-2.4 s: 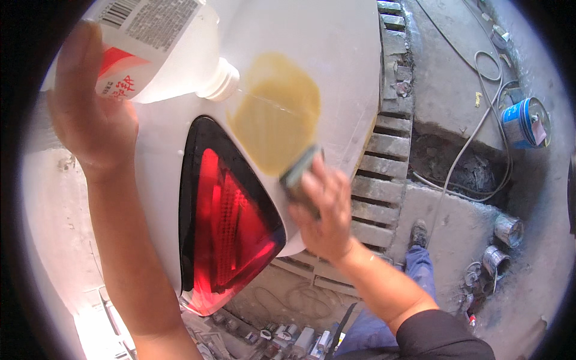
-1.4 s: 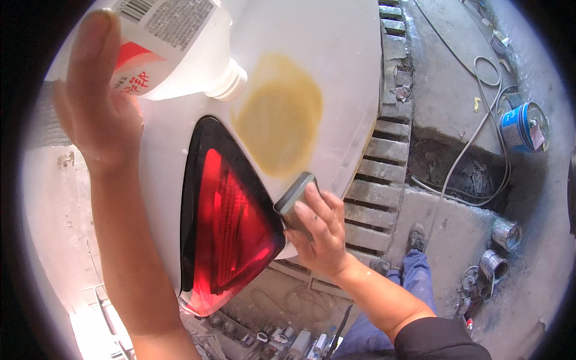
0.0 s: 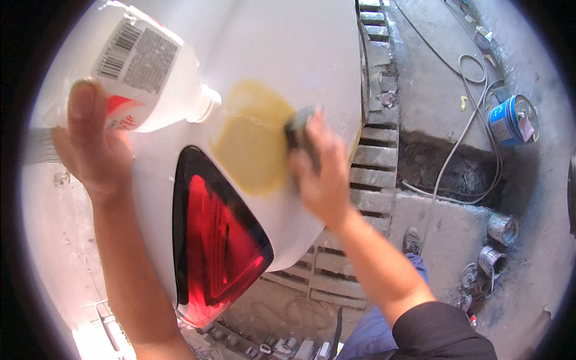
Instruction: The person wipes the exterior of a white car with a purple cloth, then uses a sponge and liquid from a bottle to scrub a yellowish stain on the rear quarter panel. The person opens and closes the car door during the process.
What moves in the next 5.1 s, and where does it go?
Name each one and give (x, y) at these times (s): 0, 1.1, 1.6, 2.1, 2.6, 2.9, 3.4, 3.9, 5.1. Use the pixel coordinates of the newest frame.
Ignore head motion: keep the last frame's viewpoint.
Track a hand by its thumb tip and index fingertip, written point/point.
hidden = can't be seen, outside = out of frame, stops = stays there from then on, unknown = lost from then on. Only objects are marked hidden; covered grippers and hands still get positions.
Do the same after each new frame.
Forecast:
clear plastic bottle with red and white label: (131, 74) (98, 75) (97, 82) (102, 76) (103, 83) (103, 79) (104, 81) (112, 75) (114, 80)
dark sanding sponge block: (304, 139) (272, 104) (265, 106) (271, 99) (274, 90) (285, 92) (250, 115) (254, 157) (253, 166)
left hand: (87, 98)/(101, 84) (70, 104)/(83, 94) (66, 114)/(81, 94) (63, 114)/(88, 91) (70, 117)/(92, 95) (70, 116)/(89, 93) (77, 104)/(83, 83) (90, 108)/(71, 94) (69, 116)/(99, 106)
right hand: (293, 163)/(309, 127) (274, 136)/(273, 96) (273, 131)/(261, 89) (283, 131)/(268, 97) (280, 127)/(274, 91) (290, 122)/(289, 83) (252, 151)/(244, 110) (254, 182)/(244, 146) (252, 182)/(243, 147)

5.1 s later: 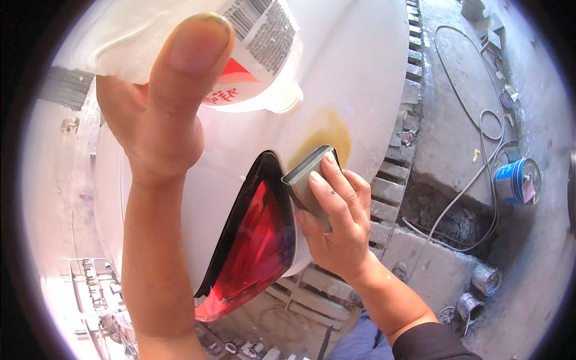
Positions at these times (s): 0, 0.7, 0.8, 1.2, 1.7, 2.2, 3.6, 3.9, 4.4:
clear plastic bottle with red and white label: (212, 49) (209, 38) (215, 34) (220, 36) (214, 40) (219, 48) (221, 43) (235, 46) (230, 54)
dark sanding sponge block: (312, 182) (312, 194) (319, 161) (332, 118) (331, 145) (317, 210) (368, 134) (339, 162) (313, 176)
left hand: (154, 63)/(173, 68) (176, 76)/(172, 15) (212, 55)/(204, 4) (212, 57)/(205, 5) (207, 69)/(195, 19) (197, 67)/(184, 11) (187, 63)/(179, 33) (206, 53)/(201, 18) (199, 61)/(204, 63)
right hand: (304, 194)/(313, 163) (301, 201)/(318, 170) (310, 180)/(329, 147) (317, 145)/(334, 109) (322, 161)/(341, 130) (309, 216)/(326, 189) (351, 149)/(375, 122) (326, 190)/(345, 164) (298, 214)/(316, 189)

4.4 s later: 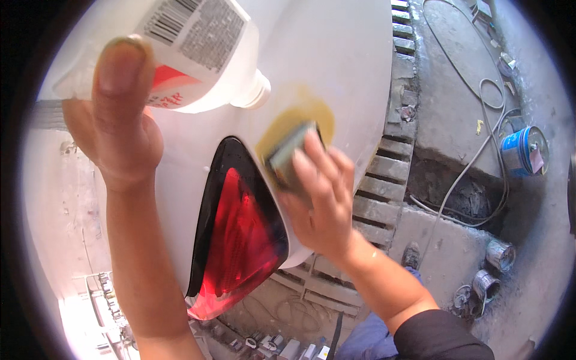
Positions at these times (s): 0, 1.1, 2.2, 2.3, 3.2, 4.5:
clear plastic bottle with red and white label: (167, 49) (161, 40) (148, 62) (148, 59) (137, 66) (494, 291)
dark sanding sponge block: (295, 160) (299, 97) (334, 127) (342, 106) (407, 151) (510, 290)
left hand: (130, 65)/(150, 64) (127, 71)/(128, 37) (104, 110)/(112, 81) (101, 108)/(113, 80) (132, 95)/(111, 60) (391, 252)/(370, 218)
right hand: (285, 202)/(298, 174) (286, 139)/(296, 96) (325, 150)/(343, 119) (329, 132)/(351, 99) (408, 150)/(416, 137) (530, 277)/(512, 259)

